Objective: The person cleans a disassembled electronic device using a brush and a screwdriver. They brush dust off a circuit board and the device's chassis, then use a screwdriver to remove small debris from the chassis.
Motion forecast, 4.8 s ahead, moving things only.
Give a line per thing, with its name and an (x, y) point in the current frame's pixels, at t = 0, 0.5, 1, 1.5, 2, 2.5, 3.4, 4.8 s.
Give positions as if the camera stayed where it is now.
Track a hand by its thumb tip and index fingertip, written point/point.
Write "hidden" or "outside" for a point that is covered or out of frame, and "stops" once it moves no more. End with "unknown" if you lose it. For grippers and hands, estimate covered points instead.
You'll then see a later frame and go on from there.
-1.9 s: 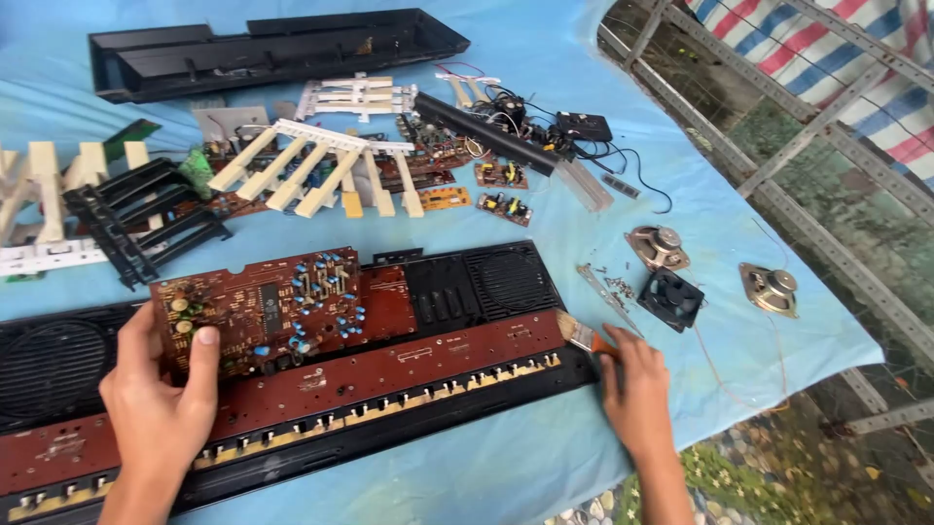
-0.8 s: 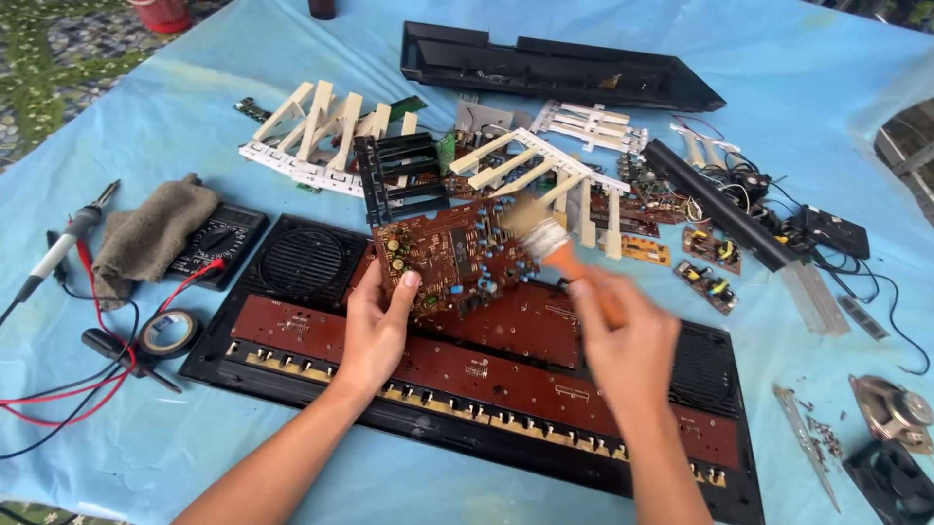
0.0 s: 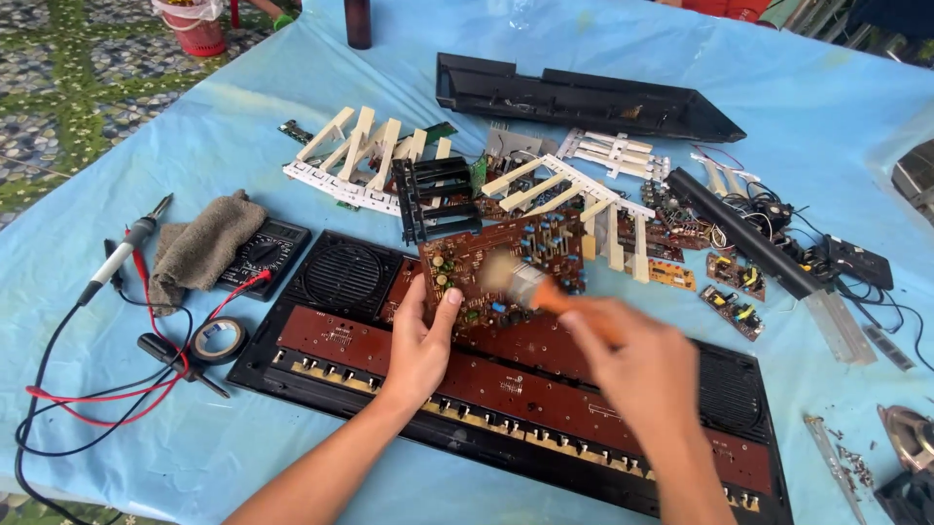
brown circuit board with blue capacitors: (502, 262) (497, 261) (485, 247) (498, 260) (512, 279) (562, 328) (602, 372) (604, 370)
paintbrush with orange handle: (547, 296) (583, 301) (590, 326) (616, 339) (625, 329) (720, 337) (740, 361) (741, 368)
left hand: (458, 290)/(457, 264) (455, 293)/(454, 266) (436, 286)/(442, 280) (445, 292)/(453, 274) (460, 300)/(467, 284) (494, 324)/(506, 306) (522, 359)/(520, 320) (529, 357)/(525, 376)
right hand: (569, 319)/(568, 311) (599, 329)/(609, 312) (606, 362)/(616, 343) (637, 375)/(642, 361) (647, 356)/(648, 343) (699, 366)/(701, 355) (704, 377)/(698, 401) (706, 378)/(700, 404)

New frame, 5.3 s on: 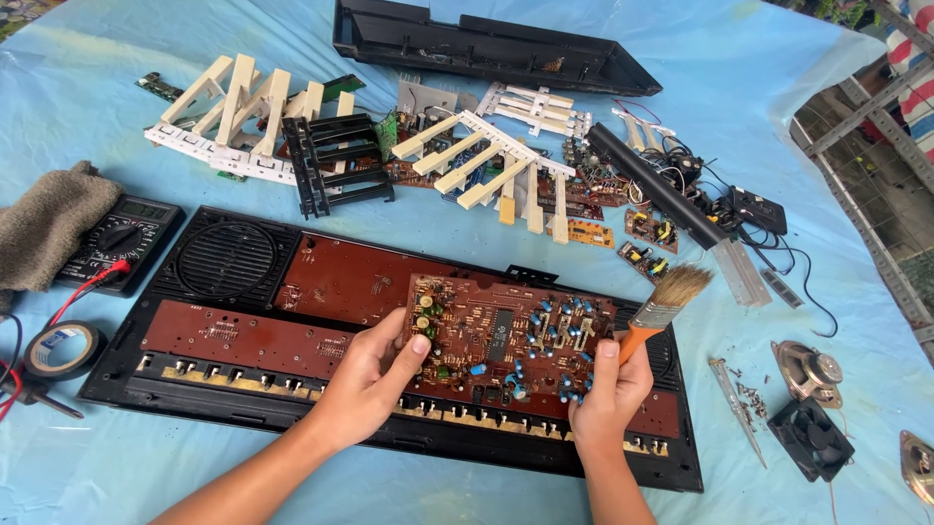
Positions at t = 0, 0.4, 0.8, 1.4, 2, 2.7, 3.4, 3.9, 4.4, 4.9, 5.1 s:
brown circuit board with blue capacitors: (508, 343) (500, 340) (500, 339) (496, 343) (484, 340) (507, 341) (503, 331) (496, 332) (500, 330) stops
paintbrush with orange handle: (642, 330) (642, 328) (641, 327) (631, 330) (607, 315) (610, 334) (613, 334) (612, 336) (619, 335) (626, 335) (638, 335)
left hand: (424, 339)/(421, 358) (408, 344)/(394, 306) (432, 348)/(437, 301) (440, 358)/(424, 303) (433, 347)/(424, 295) (517, 348)/(524, 301) (527, 351)/(529, 337) (542, 342)/(529, 337) (557, 347)/(558, 325) (560, 357)/(546, 361) (562, 371)/(589, 295)
right hand: (609, 342)/(606, 371) (609, 342)/(607, 368) (614, 345)/(605, 364) (607, 353)/(593, 354) (566, 343)/(571, 312) (556, 354)/(573, 336) (560, 352)/(576, 334) (558, 354)/(576, 337) (565, 350)/(572, 331) (584, 352)/(582, 333) (594, 351)/(596, 338)

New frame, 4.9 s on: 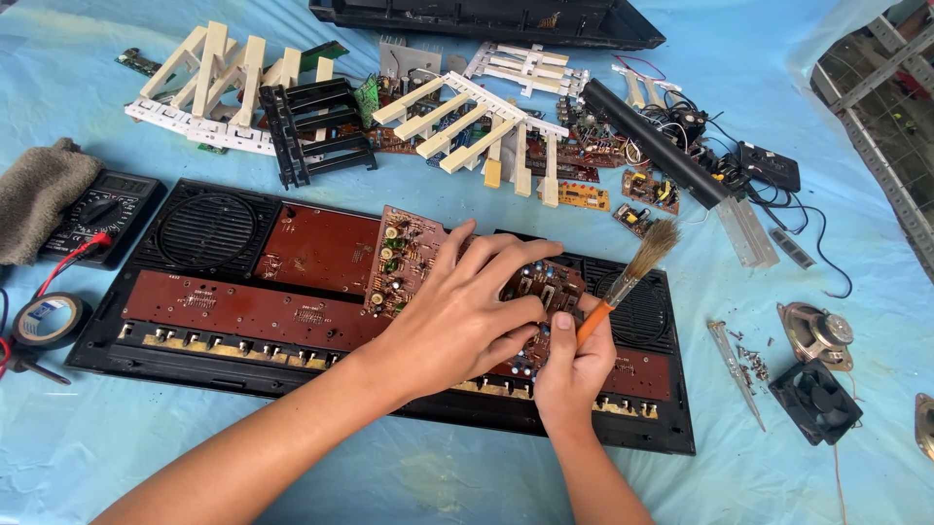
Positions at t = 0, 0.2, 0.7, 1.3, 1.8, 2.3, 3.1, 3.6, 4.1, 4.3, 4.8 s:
brown circuit board with blue capacitors: (476, 296) (482, 292) (485, 289) (472, 282) (339, 198) (445, 277) (766, 320) (739, 315) stops
paintbrush with orange handle: (611, 299) (625, 299) (629, 291) (605, 268) (632, 267) (580, 263) (858, 356) (669, 296) (476, 241) (550, 243) (577, 243)
left hand: (533, 320)/(517, 325) (532, 334)/(553, 252) (376, 273)/(394, 249) (368, 269)/(392, 255) (270, 218)/(278, 208) (363, 263)/(377, 243) (427, 341)/(429, 283) (432, 349)/(412, 313) (455, 402)/(432, 295) (459, 404)/(423, 294) (456, 399)/(401, 303)
right hand: (566, 317)/(567, 299) (578, 316)/(583, 304) (583, 314)/(581, 299) (577, 295)/(568, 307) (597, 284)/(593, 279) (543, 295)/(552, 313) (831, 340)/(818, 375) (685, 343)/(685, 313) (522, 255)/(515, 244) (575, 236)/(565, 242) (578, 225)/(578, 247)

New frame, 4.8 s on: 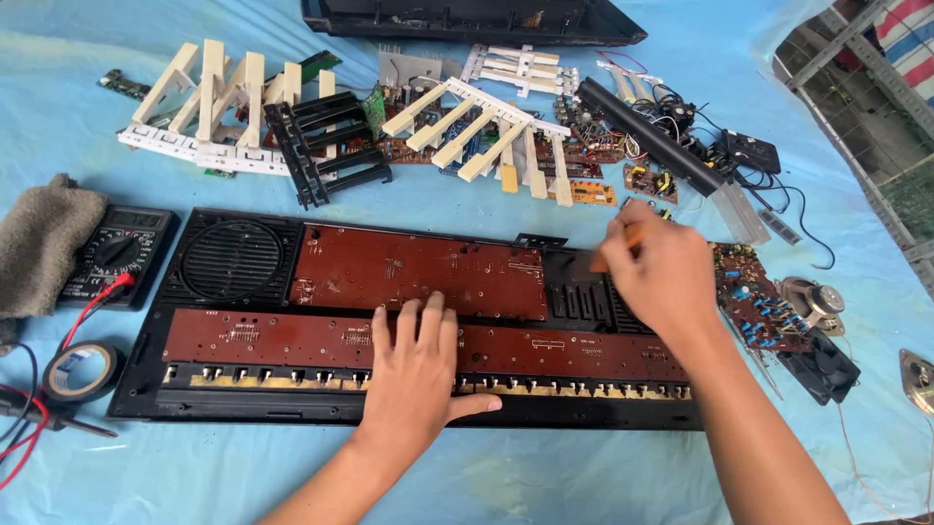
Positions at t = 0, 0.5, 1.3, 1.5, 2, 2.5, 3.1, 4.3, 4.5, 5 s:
paintbrush with orange handle: (616, 245) (541, 264) (497, 229) (484, 220) (500, 240) (573, 227) (601, 226) (620, 272) (634, 273) (606, 296)
left hand: (503, 405)/(440, 317) (518, 390)/(473, 375) (516, 390)/(471, 375) (516, 389)/(471, 373) (517, 390)/(474, 372) (528, 403)/(470, 380) (528, 399)/(471, 376) (525, 397)/(469, 379) (526, 395)/(469, 379) (520, 390)/(469, 377)
right hand: (616, 229)/(616, 249) (572, 246)/(550, 258) (451, 219)/(471, 233) (462, 200)/(461, 205) (505, 220)/(503, 246) (574, 210)/(578, 229) (581, 221)/(588, 224) (650, 252)/(633, 263) (658, 243)/(648, 282) (619, 286)/(610, 312)

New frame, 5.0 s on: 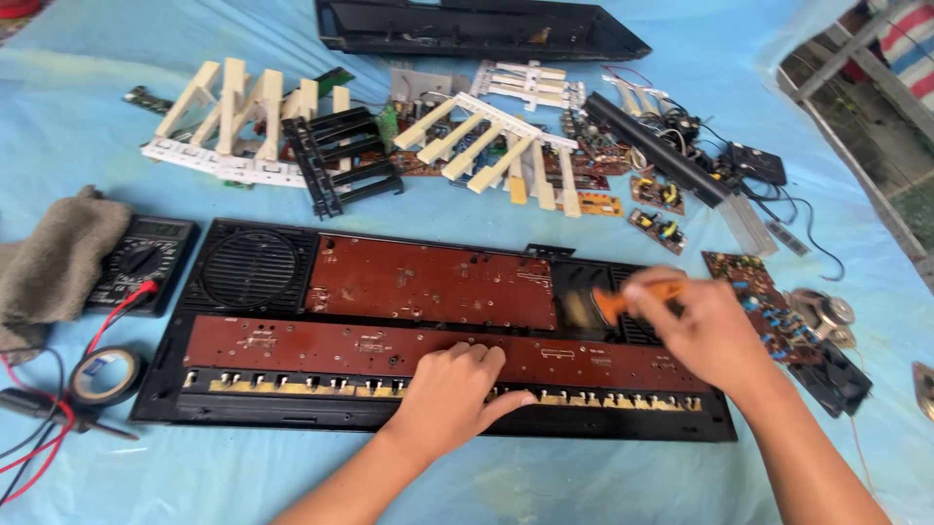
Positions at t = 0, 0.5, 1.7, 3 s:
paintbrush with orange handle: (616, 303) (472, 248) (339, 214) (236, 217)
left hand: (532, 396)/(481, 383) (529, 396)/(481, 375) (506, 386)/(484, 383) (494, 377)/(477, 394)
right hand: (629, 294)/(620, 319) (485, 242)/(477, 241) (361, 207)/(352, 205) (249, 216)/(245, 211)

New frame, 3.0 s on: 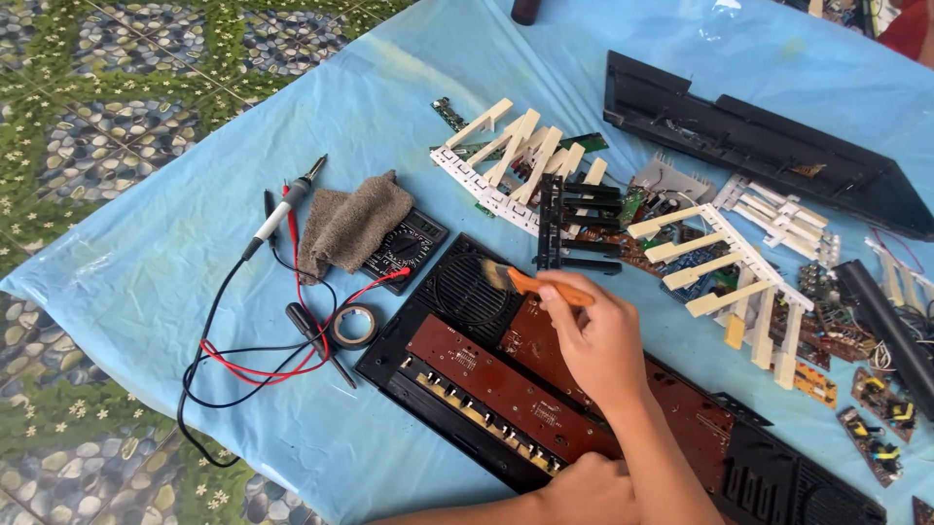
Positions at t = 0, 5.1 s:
paintbrush with orange handle: (531, 284) (524, 244)
right hand: (546, 293)/(536, 279) (536, 270)/(527, 245)

